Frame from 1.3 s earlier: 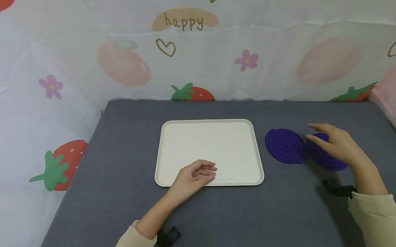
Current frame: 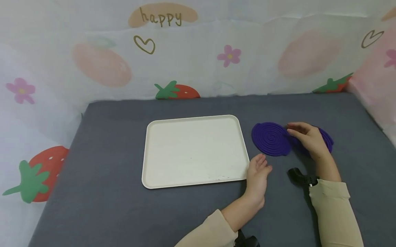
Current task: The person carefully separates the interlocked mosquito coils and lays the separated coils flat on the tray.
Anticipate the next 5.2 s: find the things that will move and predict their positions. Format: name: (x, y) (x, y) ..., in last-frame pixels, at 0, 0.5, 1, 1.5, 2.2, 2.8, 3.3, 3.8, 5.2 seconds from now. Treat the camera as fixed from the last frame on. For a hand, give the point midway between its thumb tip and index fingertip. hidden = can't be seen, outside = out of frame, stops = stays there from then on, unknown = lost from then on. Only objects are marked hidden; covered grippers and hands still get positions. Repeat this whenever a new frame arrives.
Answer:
purple spiral mosquito coil: (271, 139) (271, 139) (276, 137) (279, 134) (272, 142) (271, 142) (270, 140) (258, 140) (205, 140)
purple spiral mosquito coil: (271, 139) (271, 139) (276, 137) (279, 134) (272, 142) (271, 142) (270, 140) (258, 140) (205, 140)
left hand: (259, 157) (257, 154) (259, 154) (259, 155) (264, 155) (263, 155) (260, 152) (244, 150) (198, 143)
right hand: (279, 127) (276, 129) (283, 125) (288, 123) (278, 127) (276, 127) (276, 128) (264, 131) (210, 136)

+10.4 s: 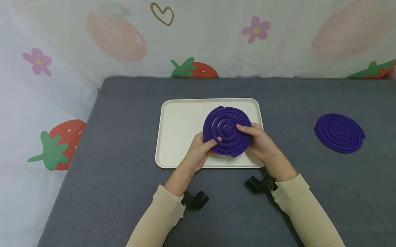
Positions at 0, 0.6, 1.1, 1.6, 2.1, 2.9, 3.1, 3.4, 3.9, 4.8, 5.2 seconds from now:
left hand: (218, 135) (217, 133) (216, 134) (215, 133) (215, 132) (214, 131) (214, 130) (214, 131) (212, 130) (209, 125) (211, 125)
right hand: (230, 126) (233, 122) (234, 122) (236, 121) (236, 122) (234, 123) (234, 123) (233, 123) (234, 122) (238, 120) (239, 119)

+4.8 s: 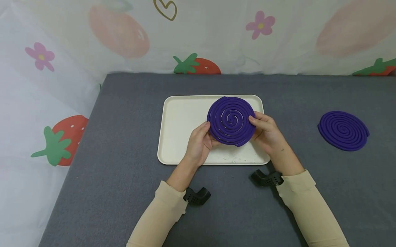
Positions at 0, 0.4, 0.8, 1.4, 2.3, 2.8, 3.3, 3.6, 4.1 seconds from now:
left hand: (212, 122) (213, 122) (213, 121) (219, 125) (218, 128) (220, 129) (223, 133) stops

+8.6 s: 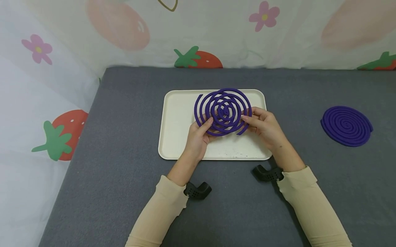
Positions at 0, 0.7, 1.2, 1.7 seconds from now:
purple spiral mosquito coil: (218, 115) (212, 111) (210, 108) (208, 109)
purple spiral mosquito coil: (229, 111) (235, 106) (236, 103) (242, 98)
right hand: (237, 115) (242, 112) (241, 112) (246, 107)

